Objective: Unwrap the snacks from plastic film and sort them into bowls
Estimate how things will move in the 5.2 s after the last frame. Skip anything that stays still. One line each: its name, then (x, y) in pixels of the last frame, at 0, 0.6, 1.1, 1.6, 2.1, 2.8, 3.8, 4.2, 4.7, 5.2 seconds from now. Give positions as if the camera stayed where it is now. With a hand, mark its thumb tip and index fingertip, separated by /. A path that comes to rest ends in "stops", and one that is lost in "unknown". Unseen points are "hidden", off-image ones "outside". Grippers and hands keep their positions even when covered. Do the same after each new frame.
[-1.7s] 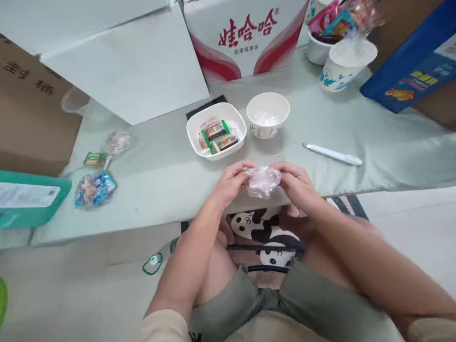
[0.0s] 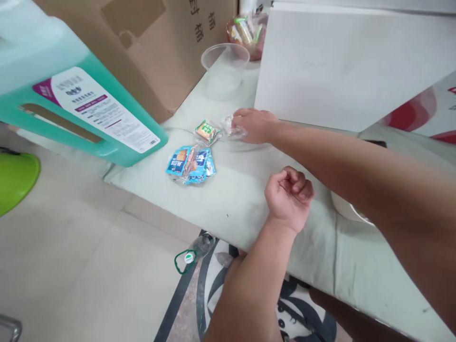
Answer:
clear plastic film: (232, 126) (383, 142) outside outside outside outside outside outside outside outside
pale pink snack packet: (309, 138) (373, 155) outside outside outside outside outside outside (444, 285) outside
left hand: (288, 168)/(290, 183) (324, 168)/(335, 175) outside outside outside (437, 276)/(439, 255) outside/(435, 262) (442, 283)/(438, 275) (409, 250)/(404, 256) (363, 250)/(361, 258)
right hand: (246, 138)/(232, 128) (369, 154)/(368, 156) outside outside outside outside outside outside outside/(438, 271) outside

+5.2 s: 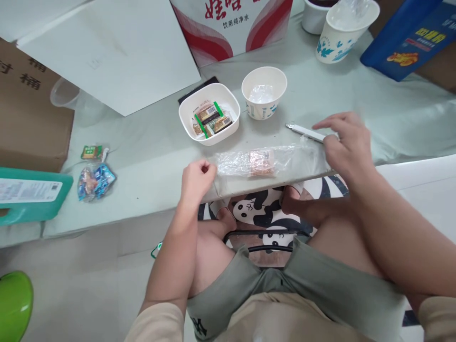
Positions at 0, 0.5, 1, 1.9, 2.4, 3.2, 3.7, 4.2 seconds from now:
clear plastic film: (265, 161) (265, 160) (260, 176) (252, 166) (265, 176) (255, 191) (260, 183) (248, 167)
pale pink snack packet: (261, 162) (261, 161) (257, 162) (246, 165) (233, 140) (213, 102) stops
left hand: (213, 167)/(211, 174) (230, 149)/(233, 151) (221, 180)/(215, 197) (225, 141)/(231, 139) (217, 146)/(222, 145) (219, 145)/(224, 146) (224, 158)/(225, 147) (201, 137)/(196, 138)
right hand: (323, 138)/(307, 134) (313, 161)/(307, 163) (295, 170)/(295, 176) (249, 174)/(240, 156) unknown

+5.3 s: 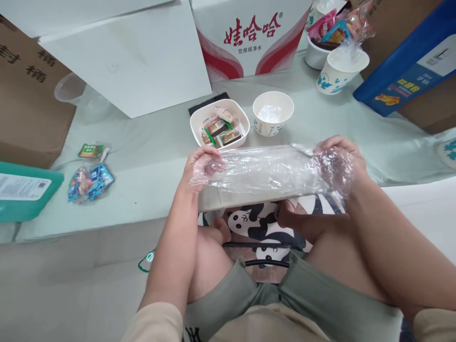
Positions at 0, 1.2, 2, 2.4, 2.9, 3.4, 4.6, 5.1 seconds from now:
clear plastic film: (271, 173) (262, 181) (263, 178) (260, 178) (265, 167) (265, 163) (265, 167) (285, 136)
left hand: (216, 154)/(214, 156) (234, 162)/(238, 135) (250, 158)/(251, 159) (243, 157)/(247, 161) (256, 170)/(256, 159) (249, 161)/(251, 154) (262, 173)/(261, 162) (255, 161)/(251, 155)
right hand: (323, 149)/(324, 149) (264, 180)/(269, 177) (282, 162)/(279, 165) (289, 156)/(288, 153) (280, 159)/(282, 147) (280, 160)/(274, 153) (269, 172)/(262, 176) (287, 144)/(291, 142)

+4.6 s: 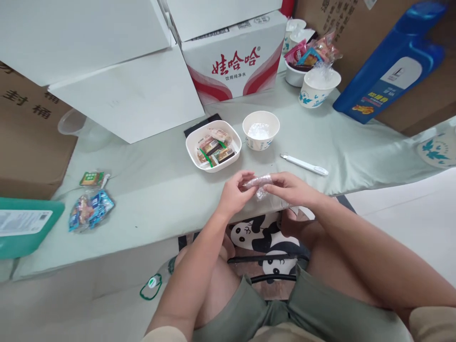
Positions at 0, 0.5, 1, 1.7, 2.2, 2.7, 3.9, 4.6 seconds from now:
clear plastic film: (259, 183) (274, 153) (256, 134) hidden hidden (259, 132) stops
white utility knife: (305, 164) (305, 164) (305, 164) (305, 164) (305, 164) (305, 164) (264, 182) (294, 166)
clear plastic film: (95, 180) (95, 180) (95, 180) (95, 180) (113, 182) (182, 174) (246, 177) (244, 181)
green and brown snack packet: (92, 179) (92, 179) (92, 179) (92, 179) (112, 180) (181, 174) (246, 178) (244, 181)
left hand: (258, 187)/(255, 176) (249, 177)/(245, 172) (245, 175)/(244, 177) (129, 194)/(133, 201) (119, 198)/(125, 203) (148, 170)/(156, 172) (244, 180)/(241, 169) (245, 185)/(239, 175)
right hand: (263, 187)/(257, 190) (277, 159)/(280, 157) (252, 139)/(261, 139) (116, 178)/(111, 169) (120, 188)/(107, 181) (179, 174)/(178, 166) (261, 184)/(251, 175) (294, 170)/(292, 164)

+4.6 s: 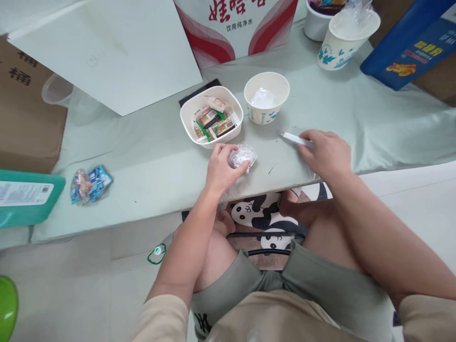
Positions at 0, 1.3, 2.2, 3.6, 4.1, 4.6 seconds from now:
clear plastic film: (243, 158) (230, 162) (233, 173) (252, 179) (249, 180) (238, 180)
green and brown snack packet: (243, 158) (240, 164) (235, 173) (244, 174) stops
left hand: (245, 162)/(238, 151) (202, 163)/(204, 167) (199, 181)/(203, 184) (221, 158)/(228, 159) (213, 175)/(216, 169) (195, 148)/(201, 150)
right hand: (301, 146)/(299, 140) (258, 153)/(256, 155) (276, 166)/(276, 170) (244, 181)/(236, 167) (244, 183)/(236, 166) (243, 173)/(237, 159)

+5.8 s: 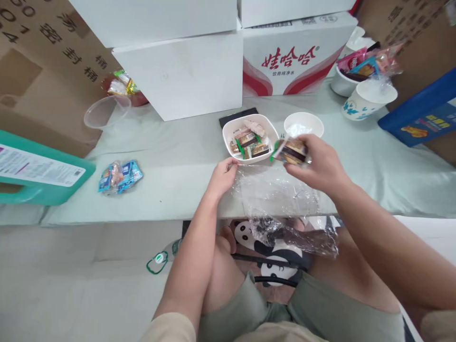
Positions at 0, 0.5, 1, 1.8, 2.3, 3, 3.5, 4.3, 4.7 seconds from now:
clear plastic film: (279, 204) (280, 204) (276, 201) (272, 198) (278, 195) (284, 191) (303, 184) (293, 190) (304, 187)
green and brown snack packet: (291, 152) (276, 124) (268, 134) (267, 130) stops
left hand: (237, 166)/(242, 168) (233, 166)/(239, 167) (235, 166)/(241, 167) (245, 163)/(241, 166) (245, 159)/(238, 162) (246, 162)/(239, 166) (264, 183)/(257, 175) (255, 168)/(252, 165) (256, 170)/(252, 173)
right hand: (289, 164)/(288, 146) (271, 133)/(270, 112) (268, 136)/(262, 130) (302, 179)/(300, 175) (305, 166)/(301, 171) (337, 156)/(322, 159) (379, 159)/(355, 153) (342, 171)/(338, 172) (354, 176)/(354, 188)

